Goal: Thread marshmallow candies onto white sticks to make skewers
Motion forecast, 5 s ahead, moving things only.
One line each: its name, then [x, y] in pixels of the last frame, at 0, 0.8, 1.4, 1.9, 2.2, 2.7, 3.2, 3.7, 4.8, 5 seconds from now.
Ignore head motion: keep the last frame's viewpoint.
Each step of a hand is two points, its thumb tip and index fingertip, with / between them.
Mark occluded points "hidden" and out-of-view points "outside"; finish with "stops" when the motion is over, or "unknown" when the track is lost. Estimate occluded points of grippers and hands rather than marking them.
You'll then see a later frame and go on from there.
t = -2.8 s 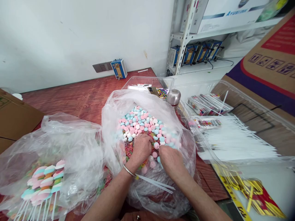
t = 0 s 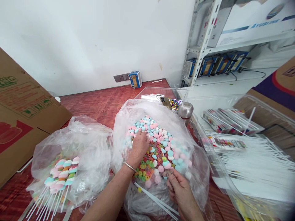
white stick with pastel candies: [167, 166] [165, 148] [165, 149] [160, 167] [161, 168] [160, 165] [167, 163] [164, 162] [166, 162] [167, 162]
pink and white marshmallow: hidden [156, 147] [156, 152] [153, 148] [155, 149] [155, 154] [163, 155] [160, 155] [163, 154] [163, 154]
left hand: [146, 137]/[148, 135] [157, 148]/[155, 142] [161, 156]/[158, 151] [155, 151]/[154, 145] [157, 153]/[156, 147] [156, 157]/[157, 151] [148, 149]/[153, 146] [150, 146]/[153, 145] [155, 144]/[156, 146] [155, 143]/[155, 146]
right hand: [167, 170]/[165, 175] [161, 153]/[161, 154] [160, 152]/[159, 154] [161, 175]/[159, 181] [163, 173]/[159, 179] [159, 170]/[155, 174] [169, 170]/[169, 180] [168, 169]/[165, 176] [171, 168]/[168, 176] [172, 168]/[169, 175]

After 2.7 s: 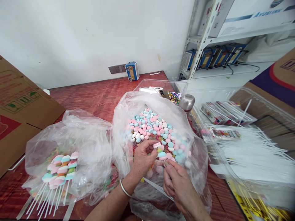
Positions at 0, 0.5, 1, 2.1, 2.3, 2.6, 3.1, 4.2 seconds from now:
white stick with pastel candies: [162, 156] [168, 154] [165, 153] [167, 153] [168, 153] [168, 151] [167, 151] [164, 155]
pink and white marshmallow: [157, 145] [164, 147] [162, 146] [164, 146] [164, 146] [164, 146] [164, 145] [161, 149]
left hand: [158, 148]/[159, 143] [149, 141]/[154, 139] [151, 139]/[153, 137] [156, 137]/[157, 139] [155, 136]/[155, 139] [155, 137]/[156, 138] [158, 137]/[158, 137] [158, 139]/[164, 146]
right hand: [163, 160]/[158, 165] [170, 160]/[171, 169] [170, 159]/[167, 166] [172, 158]/[169, 166] [173, 158]/[170, 165] [172, 157]/[170, 165] [172, 157]/[170, 165] [170, 166]/[163, 159]

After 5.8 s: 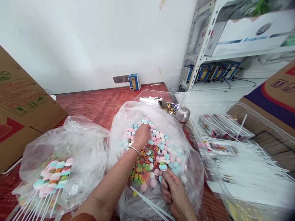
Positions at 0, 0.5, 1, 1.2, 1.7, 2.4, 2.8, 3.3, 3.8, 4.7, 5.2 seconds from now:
white stick with pastel candies: [163, 166] [172, 150] [165, 153] [165, 164] [158, 173] [153, 169] [153, 171] [152, 172] [121, 188] [62, 182] [62, 182]
pink and white marshmallow: [162, 160] [173, 142] [165, 146] [164, 156] [156, 164] [153, 161] [152, 163] [152, 165] hidden hidden hidden
pink marshmallow: hidden [159, 148] [157, 157] [151, 150] [151, 149] [149, 149] [148, 152] [148, 155] [127, 165] [70, 162] [70, 162]
white skewer stick: hidden hidden hidden hidden hidden hidden hidden hidden hidden [143, 194] [149, 196]
left hand: [150, 130]/[151, 130] [162, 151]/[159, 143] [162, 159]/[160, 154] [154, 151]/[151, 147] [153, 152]/[151, 146] [147, 145]/[146, 147] [147, 146]/[151, 153] [147, 152]/[151, 159] [125, 162]/[133, 164] [44, 178]/[47, 167] [138, 181]/[141, 181]
right hand: [163, 169]/[160, 173] [165, 156]/[164, 152] [163, 159]/[160, 156] [163, 173]/[160, 176] [158, 181]/[158, 195] [153, 178]/[148, 179] [152, 181]/[151, 174] [154, 179]/[152, 173] unknown

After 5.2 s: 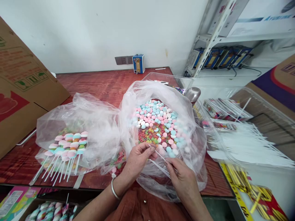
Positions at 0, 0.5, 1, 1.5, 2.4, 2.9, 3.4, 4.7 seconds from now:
white skewer stick: [162, 158] [182, 157] [182, 147] [176, 144] [170, 147] [170, 146] [171, 147] [157, 139]
white and blue marshmallow: hidden hidden hidden [161, 140] [165, 134] [165, 133] [166, 136] [156, 136]
left hand: [154, 146]/[154, 147] [166, 168]/[180, 168] [157, 134]/[160, 137] [160, 142]/[161, 141] [168, 135]/[165, 132] [168, 134]/[165, 131] [169, 139]/[168, 134] [151, 131]/[154, 129]
right hand: [168, 162]/[164, 161] [183, 143]/[178, 143] [184, 151]/[179, 150] [180, 151]/[175, 149] [173, 153]/[170, 160] [174, 154]/[172, 162] [173, 151]/[167, 153] [159, 139]/[157, 143]

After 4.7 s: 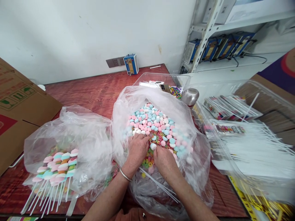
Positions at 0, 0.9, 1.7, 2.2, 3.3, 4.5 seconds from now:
white skewer stick: [155, 150] [155, 146] [157, 150] [161, 152] [172, 153] [174, 153]
white and blue marshmallow: [153, 146] [153, 143] [155, 147] [159, 149] [172, 151] [174, 151]
left hand: [148, 141]/[150, 138] [145, 139]/[147, 136] [153, 140]/[152, 138] [159, 141]/[161, 142] [145, 127]/[147, 128] [155, 137]/[161, 136]
right hand: [157, 149]/[155, 154] [157, 147]/[156, 155] [159, 151]/[159, 160] [164, 158]/[160, 161] [173, 153]/[170, 158] [174, 153]/[171, 158]

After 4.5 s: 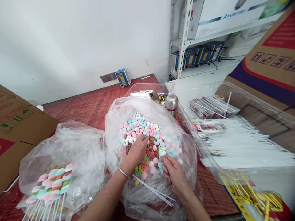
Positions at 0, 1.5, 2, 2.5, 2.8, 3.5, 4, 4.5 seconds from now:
white skewer stick: [163, 155] [156, 163] [155, 161] [156, 155] [155, 156] [155, 157] [158, 155] [158, 155]
white and blue marshmallow: [162, 153] [156, 163] [155, 160] [156, 155] [155, 156] [155, 157] [158, 155] [158, 155]
pink and blue marshmallow: hidden [147, 145] [150, 147] [152, 149] [150, 150] [149, 150] [153, 148] [153, 148]
left hand: [146, 143]/[151, 141] [148, 149]/[150, 141] [150, 151]/[152, 143] [136, 149]/[140, 141] [140, 144]/[141, 146] [146, 147]/[148, 146] [146, 143]/[148, 145] [148, 142]/[149, 143]
right hand: [162, 155]/[161, 161] [155, 167]/[155, 175] [154, 164]/[153, 173] [158, 159]/[160, 169] [159, 160]/[160, 168] [159, 161]/[160, 170] [162, 159]/[161, 167] [161, 159]/[160, 166]

